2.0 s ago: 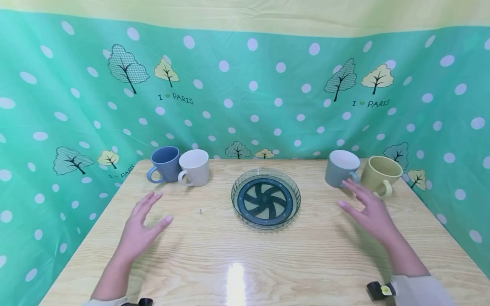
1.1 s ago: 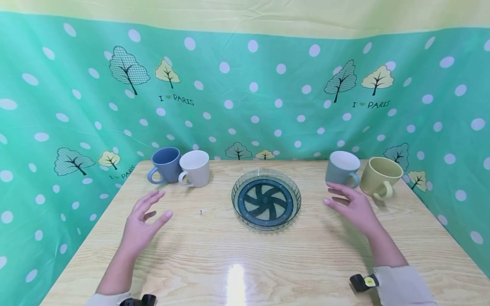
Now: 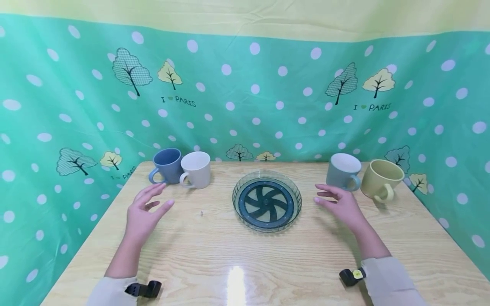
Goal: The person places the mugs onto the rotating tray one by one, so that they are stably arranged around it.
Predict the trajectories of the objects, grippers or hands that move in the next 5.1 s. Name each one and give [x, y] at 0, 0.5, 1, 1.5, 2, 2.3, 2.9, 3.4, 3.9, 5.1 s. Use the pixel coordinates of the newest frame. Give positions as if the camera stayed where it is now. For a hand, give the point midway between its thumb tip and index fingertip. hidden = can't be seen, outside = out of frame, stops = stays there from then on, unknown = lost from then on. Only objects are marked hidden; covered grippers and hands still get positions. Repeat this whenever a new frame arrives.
white mug: [196, 169] [196, 169] [196, 169] [196, 169] [196, 169] [196, 169] [196, 169] [196, 169] [195, 170] [203, 177]
left hand: [163, 193] [163, 188] [167, 184] [169, 182] [173, 180] [175, 180] [179, 179] [181, 180] stops
right hand: [314, 193] [311, 193] [304, 194] [301, 193] [300, 194] [299, 196] stops

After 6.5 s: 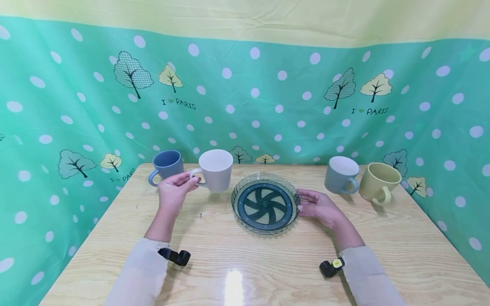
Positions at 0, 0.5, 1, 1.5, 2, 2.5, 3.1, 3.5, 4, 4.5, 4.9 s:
white mug: [216, 170] [226, 168] [239, 169] [246, 167] [251, 166] [257, 172] stops
left hand: [192, 176] [201, 173] [213, 171] [221, 169] [229, 171] [236, 175] [236, 178] [236, 178] [236, 179] [234, 177] [233, 175]

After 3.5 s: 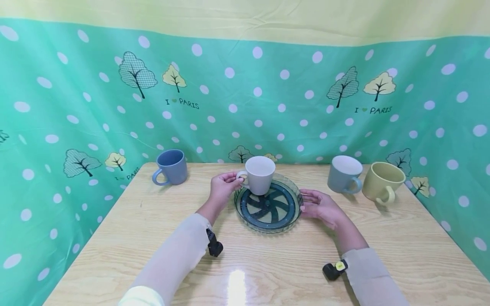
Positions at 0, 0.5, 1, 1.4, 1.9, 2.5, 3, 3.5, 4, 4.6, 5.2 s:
left hand: [238, 177] [238, 177] [236, 176] [236, 174] [236, 175] [231, 178] [231, 180] [229, 181] [219, 182] [199, 182] [186, 185]
right hand: [300, 201] [300, 201] [300, 201] [299, 201] [300, 201] [300, 203] [301, 206] [303, 205] [300, 197] [297, 189] [297, 194]

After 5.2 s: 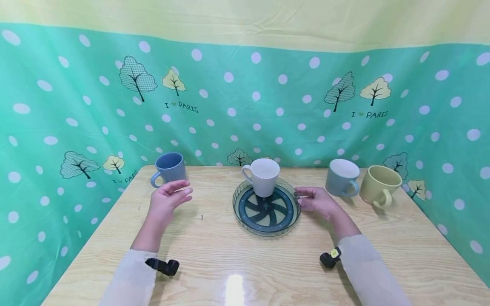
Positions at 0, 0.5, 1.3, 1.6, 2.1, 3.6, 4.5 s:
left hand: [184, 187] [171, 189] [144, 187] [141, 187] [142, 182] [153, 180] [153, 182]

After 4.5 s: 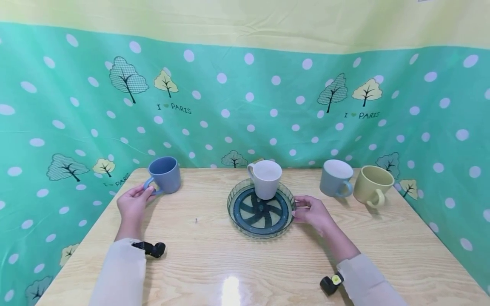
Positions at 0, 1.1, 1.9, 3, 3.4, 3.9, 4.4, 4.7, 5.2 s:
dark blue mug: [165, 174] [171, 175] [182, 172] [205, 175] [216, 174] [225, 176] [235, 179] [238, 180] [242, 183]
left hand: [145, 186] [147, 187] [157, 184] [179, 185] [190, 184] [200, 186] [212, 190] [216, 192] [220, 197]

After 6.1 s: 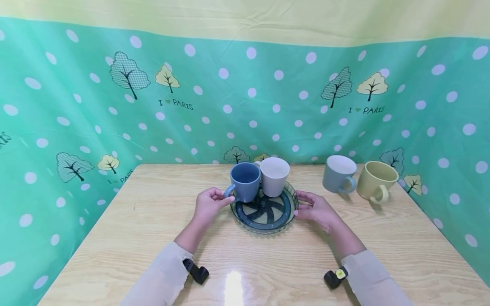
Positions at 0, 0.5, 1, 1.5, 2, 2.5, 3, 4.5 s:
right hand: [294, 203] [294, 204] [293, 205] [294, 205] [295, 207] [297, 208] [304, 207] [329, 202]

